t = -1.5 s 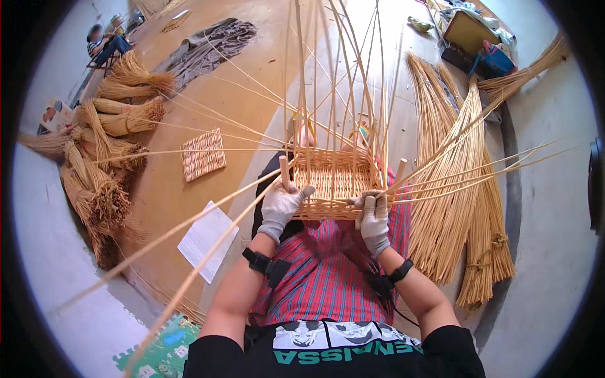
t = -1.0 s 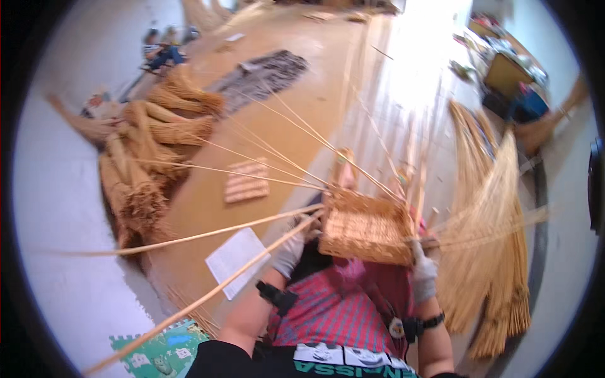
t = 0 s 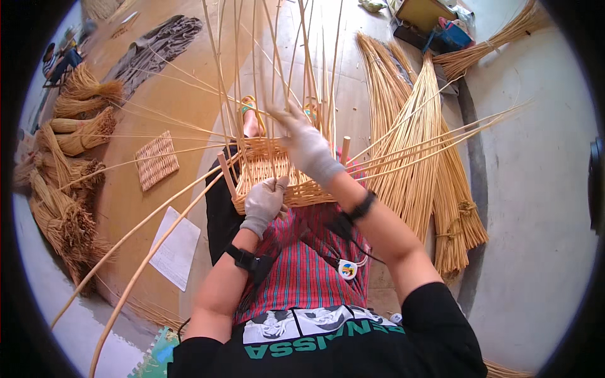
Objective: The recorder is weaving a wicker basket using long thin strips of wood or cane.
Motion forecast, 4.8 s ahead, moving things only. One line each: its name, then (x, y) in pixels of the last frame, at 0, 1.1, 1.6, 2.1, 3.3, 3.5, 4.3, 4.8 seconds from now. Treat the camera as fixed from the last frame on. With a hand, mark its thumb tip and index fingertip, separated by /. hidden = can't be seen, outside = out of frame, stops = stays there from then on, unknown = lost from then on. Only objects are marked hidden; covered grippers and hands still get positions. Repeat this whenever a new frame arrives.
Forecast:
partly woven wicker basket with long cane strips: (282, 175) (281, 175) (275, 177) (274, 177) (282, 176) (270, 174) (253, 159) (322, 126)
left hand: (288, 178)/(287, 191) (321, 167)/(320, 175) (332, 196)/(332, 147) (327, 199)/(328, 149) (357, 103)/(345, 64) (322, 186)/(321, 145) unknown
right hand: (285, 132)/(279, 105) (332, 113)/(341, 105) (385, 128)/(378, 119) (382, 154)/(384, 152) (320, 152)/(331, 149) (324, 148)/(332, 145) (365, 41)/(365, 38) (394, 88)/(402, 90)

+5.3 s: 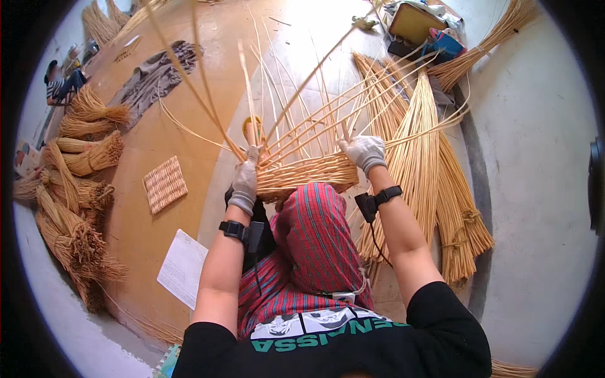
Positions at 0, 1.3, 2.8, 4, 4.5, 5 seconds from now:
partly woven wicker basket with long cane strips: (306, 175) (291, 193) (288, 189) stops
small white tape measure: (342, 298) (342, 298) (362, 253) (316, 152) (321, 139) (353, 147)
left hand: (252, 148)/(264, 150) (233, 183)/(234, 183) (256, 223)/(244, 212) (227, 169)/(232, 147) (229, 163)/(236, 151) (228, 159)/(235, 153)
right hand: (339, 141)/(355, 149) (338, 162)/(348, 176) (346, 256)/(346, 247) (312, 149)/(318, 147) (320, 139)/(326, 135) (345, 146)/(352, 144)

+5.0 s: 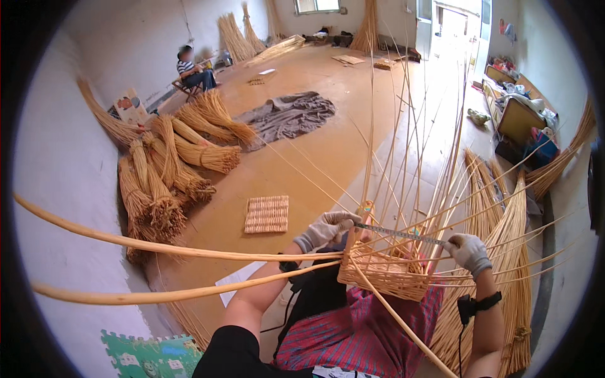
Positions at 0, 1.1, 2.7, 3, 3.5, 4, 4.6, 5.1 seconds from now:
small white tape measure: (452, 247) (450, 251) (415, 361) hidden hidden hidden hidden hidden
left hand: (349, 223)/(356, 220) (351, 231)/(357, 230) (371, 283)/(368, 274) (373, 278)/(373, 274) (375, 280)/(373, 278) (371, 283)/(368, 284) (369, 285)/(368, 284) (367, 272)/(366, 277)
right hand: (446, 244)/(451, 244) (447, 253)/(444, 246) (405, 312)/(407, 309) (384, 303)/(396, 279) (240, 341)/(217, 308) (340, 295)/(339, 281) (361, 191)/(369, 185) (383, 270)/(389, 255)

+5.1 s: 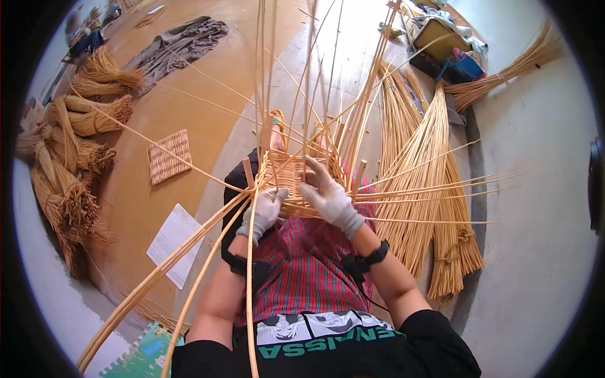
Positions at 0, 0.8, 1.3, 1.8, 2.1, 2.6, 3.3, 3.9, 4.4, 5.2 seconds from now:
partly woven wicker basket with long cane strips: (301, 187) (303, 187) (311, 187) (299, 187) (306, 188) (307, 181) (326, 152) (323, 161) (331, 157) (310, 188)
left hand: (285, 190)/(286, 195) (291, 190)/(285, 200) (293, 186)/(289, 178) (324, 193)/(320, 193) (322, 199)/(314, 177) (306, 207)/(307, 175) (266, 117)/(270, 115) (265, 126)/(280, 135) (252, 114)/(270, 122) (319, 208)/(318, 172)
right hand: (302, 185)/(305, 167) (347, 177)/(354, 163) (386, 191)/(384, 189) (350, 143)/(355, 139) (355, 189)/(365, 175) (319, 197)/(337, 173) (362, 151)/(373, 146) (354, 171)/(366, 159) (366, 171)/(380, 154) (320, 207)/(328, 173)

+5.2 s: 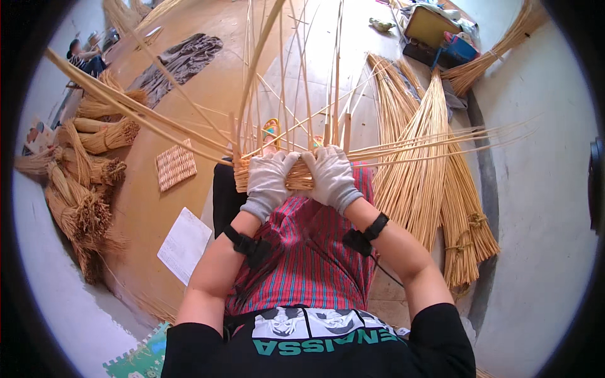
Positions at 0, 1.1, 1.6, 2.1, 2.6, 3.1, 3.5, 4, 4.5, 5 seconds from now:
partly woven wicker basket with long cane strips: (291, 172) (285, 175) (299, 176) (296, 176) (290, 178) (295, 173) (298, 163) (279, 164) (262, 162) (277, 166)
left hand: (301, 191)/(297, 156) (335, 197)/(332, 150) (258, 147)/(262, 146) (339, 142)/(335, 112) (245, 206)/(231, 189) (248, 190)/(236, 177) (265, 178)/(247, 157) (231, 160)/(244, 164) (221, 147)/(238, 138) (212, 136)/(243, 140)
right hand: (303, 190)/(308, 156) (378, 166)/(379, 161) (319, 154)/(336, 155) (332, 148)/(336, 143) (333, 155)/(346, 150) (198, 190)/(191, 172) (222, 114)/(230, 105) (212, 138)/(221, 153) (206, 237)/(223, 229) (349, 129)/(339, 150)

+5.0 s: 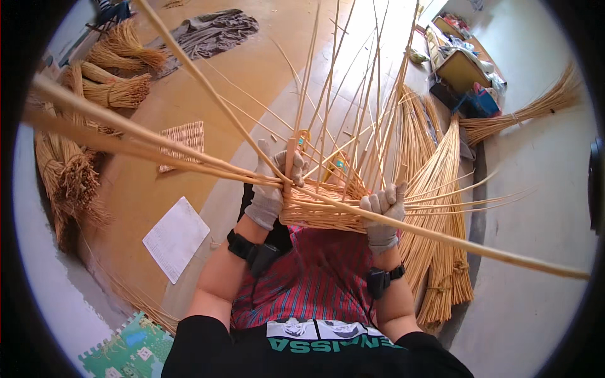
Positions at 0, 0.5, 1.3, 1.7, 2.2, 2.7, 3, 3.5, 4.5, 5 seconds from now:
partly woven wicker basket with long cane strips: (331, 203) (333, 204) (333, 202) (327, 196) (329, 194) (344, 204) (332, 197) (326, 196) (340, 205) (331, 198)
left hand: (258, 146)/(296, 162) (303, 200)/(300, 169) (307, 196)/(289, 171) (299, 188)/(283, 170) (305, 191)/(287, 174) (321, 204)/(314, 189) (346, 191)/(332, 194) (344, 187)/(330, 190) (288, 217)/(286, 185) (279, 215)/(277, 178)
right hand: (407, 184)/(394, 203) (405, 183)/(390, 195) (371, 173)/(351, 180) (316, 109)/(322, 80) (360, 84)/(361, 73) (411, 195)/(411, 191) (373, 146)/(378, 132) (394, 107)/(402, 100) (345, 189)/(338, 182) (321, 125)/(325, 121)

